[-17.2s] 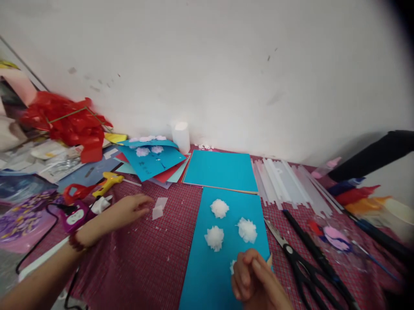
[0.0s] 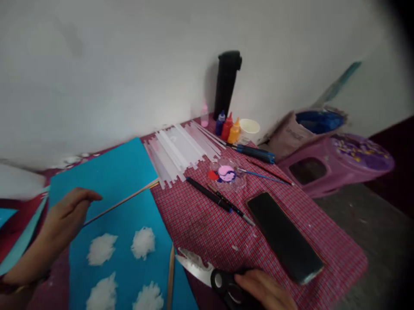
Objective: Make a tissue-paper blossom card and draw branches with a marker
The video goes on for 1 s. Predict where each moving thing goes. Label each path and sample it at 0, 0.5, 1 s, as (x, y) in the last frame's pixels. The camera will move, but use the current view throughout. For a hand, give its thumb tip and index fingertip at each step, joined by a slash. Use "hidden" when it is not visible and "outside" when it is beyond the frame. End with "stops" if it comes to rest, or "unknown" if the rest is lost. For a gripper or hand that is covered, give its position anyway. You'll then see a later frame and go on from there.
black-handled scissors: hidden (228, 282) (233, 274)
left hand: (87, 202)/(98, 201) (39, 161)/(45, 159) (55, 175)/(67, 168)

